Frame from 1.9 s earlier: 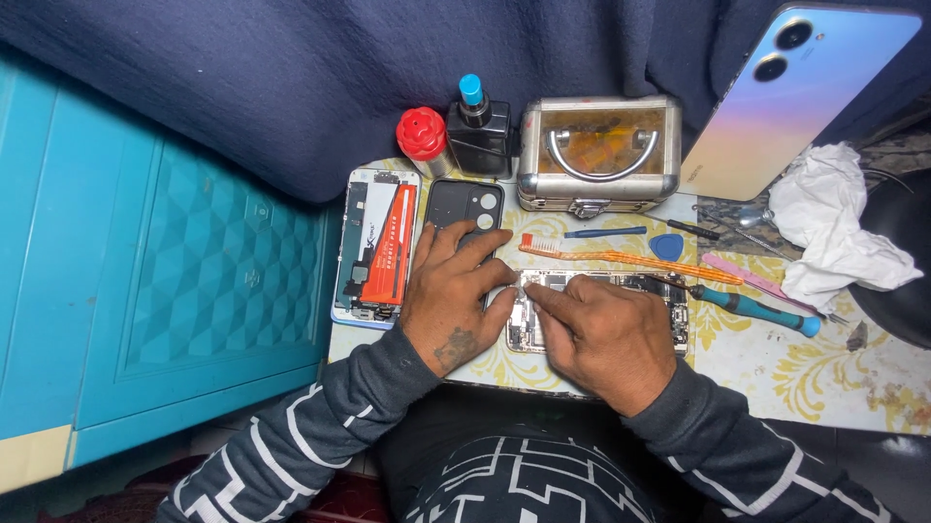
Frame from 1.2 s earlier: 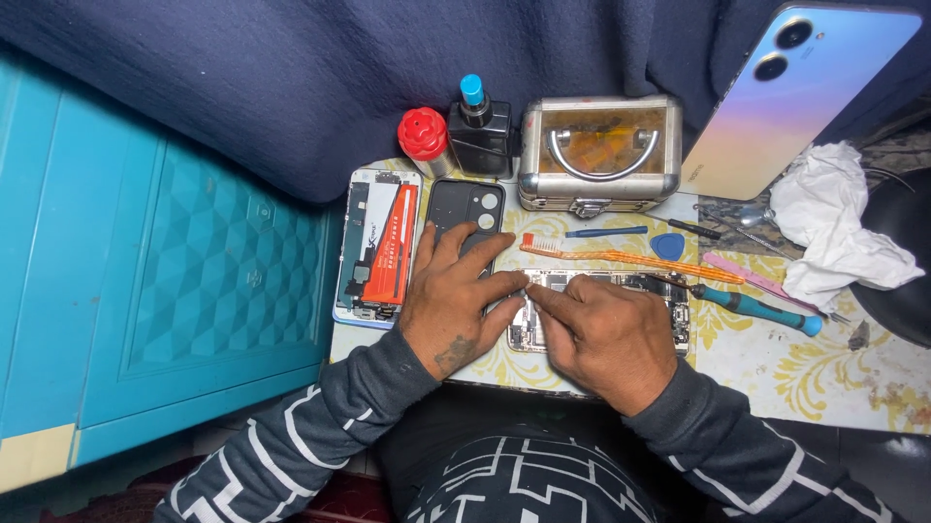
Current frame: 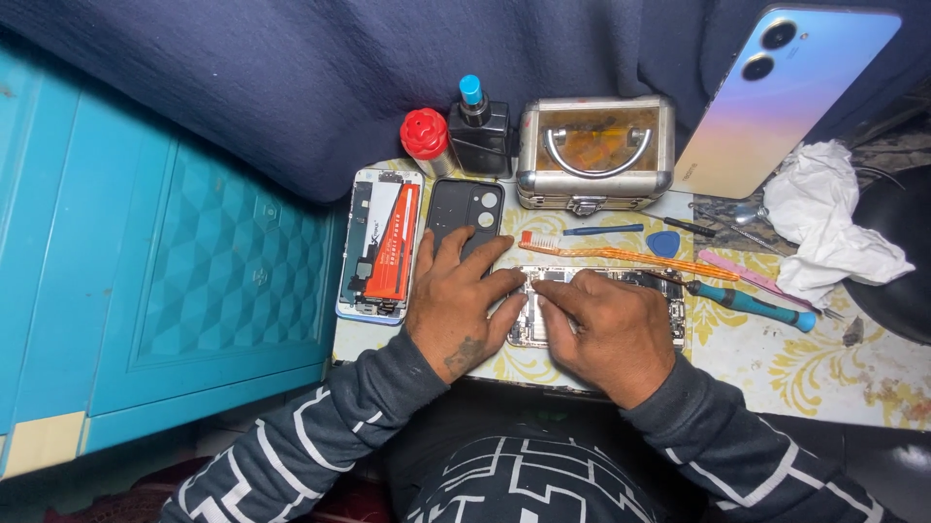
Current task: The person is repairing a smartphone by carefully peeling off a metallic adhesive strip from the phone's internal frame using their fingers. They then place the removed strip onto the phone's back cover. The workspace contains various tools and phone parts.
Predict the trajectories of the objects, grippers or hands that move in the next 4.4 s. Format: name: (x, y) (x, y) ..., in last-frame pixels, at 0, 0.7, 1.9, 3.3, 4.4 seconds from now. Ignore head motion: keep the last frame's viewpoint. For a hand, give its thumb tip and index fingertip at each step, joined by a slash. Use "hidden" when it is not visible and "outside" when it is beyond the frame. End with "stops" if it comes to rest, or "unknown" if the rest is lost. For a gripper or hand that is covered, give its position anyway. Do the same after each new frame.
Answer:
left hand: (522, 297)/(519, 282) (528, 309)/(524, 288) (534, 305)/(525, 286) (542, 332)/(525, 293) (538, 328)/(521, 294)

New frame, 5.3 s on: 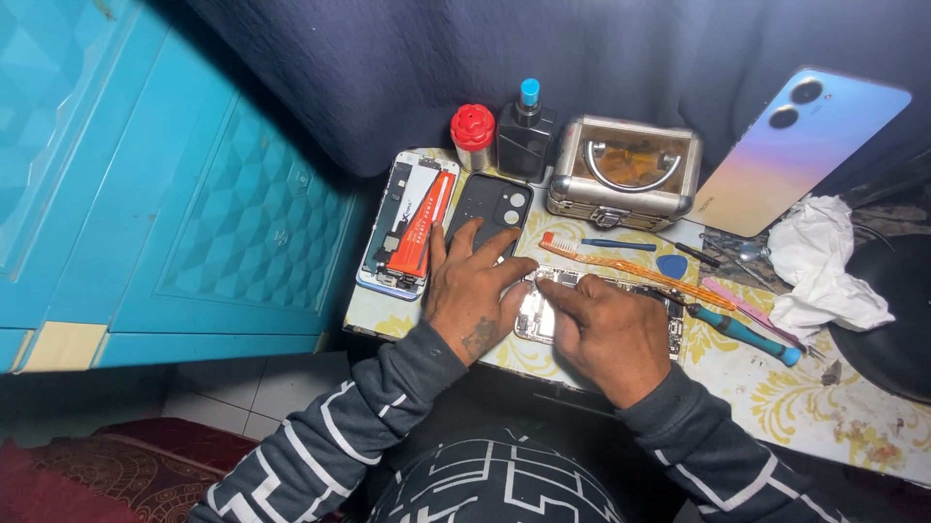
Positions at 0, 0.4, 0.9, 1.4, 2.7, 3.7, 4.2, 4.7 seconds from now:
left hand: (525, 285)/(532, 267) (524, 282)/(529, 272) (525, 282)/(529, 273) (523, 280)/(530, 271) (531, 290)/(539, 277) (544, 300)/(539, 281) (542, 290)/(538, 280) (534, 276)/(538, 273)

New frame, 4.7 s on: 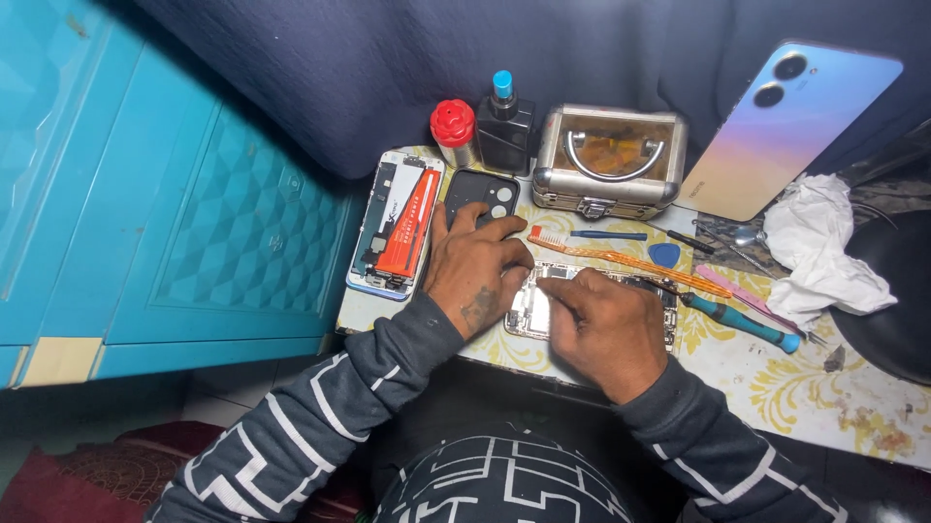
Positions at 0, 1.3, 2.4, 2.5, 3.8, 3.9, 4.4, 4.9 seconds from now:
left hand: (522, 269)/(526, 266) (531, 257)/(517, 232) (525, 266)/(515, 261) (528, 263)/(516, 261) (516, 273)/(523, 263) stops

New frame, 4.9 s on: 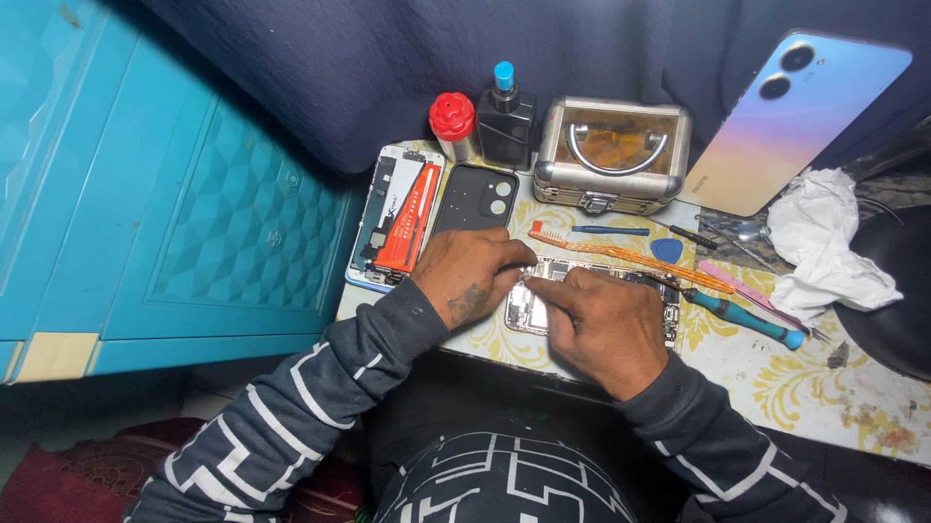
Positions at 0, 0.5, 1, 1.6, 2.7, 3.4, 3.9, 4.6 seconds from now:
small metallic phone component (camera module): (525, 272) (523, 270) (527, 277) (534, 287) (552, 312) (554, 317) (568, 305) (563, 300)
left hand: (517, 269)/(529, 259) (514, 268)/(527, 258) (513, 260)/(518, 259) (525, 285)/(530, 267) (541, 312)/(546, 300) (531, 317)/(545, 309) (534, 306)/(543, 279) (549, 310)/(545, 256)
right hand: (558, 291)/(536, 285) (561, 286)/(547, 282) (559, 285)/(547, 282) (565, 279)/(549, 275) (574, 306)/(562, 301) (564, 320)/(557, 318) (580, 310)/(573, 321) (573, 304)/(567, 318)

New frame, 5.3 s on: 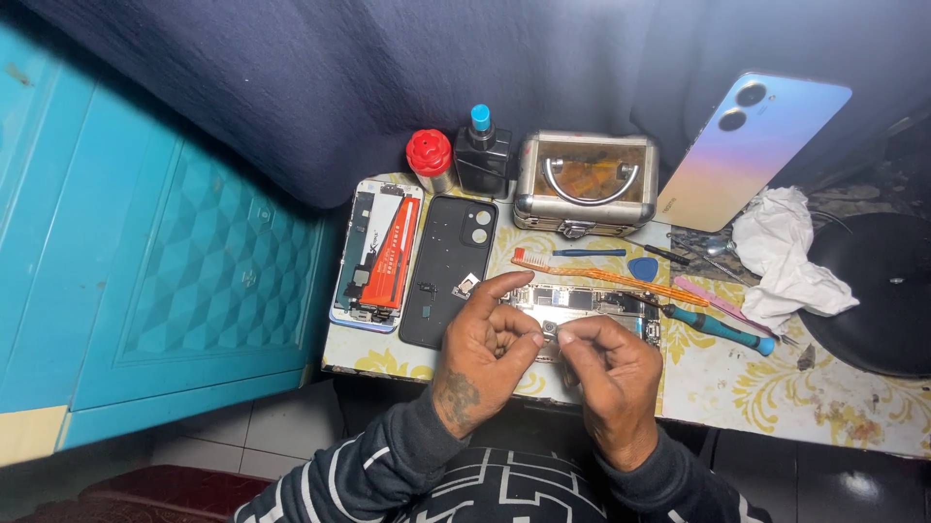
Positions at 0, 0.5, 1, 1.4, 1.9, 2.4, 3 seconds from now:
small metallic phone component (camera module): (550, 333) (530, 348) (517, 355) (519, 349) (507, 301) (512, 292) (515, 293)
left hand: (539, 338)/(531, 279) (519, 346)/(516, 278) (517, 358)/(520, 350) (509, 346)/(512, 340) (501, 305)/(503, 294) (507, 295)/(509, 290) (510, 295)/(511, 288)
right hand: (566, 336)/(557, 340) (541, 352)/(534, 337) (517, 359)/(519, 352) (518, 357)/(522, 339) (568, 335)/(568, 321) stops

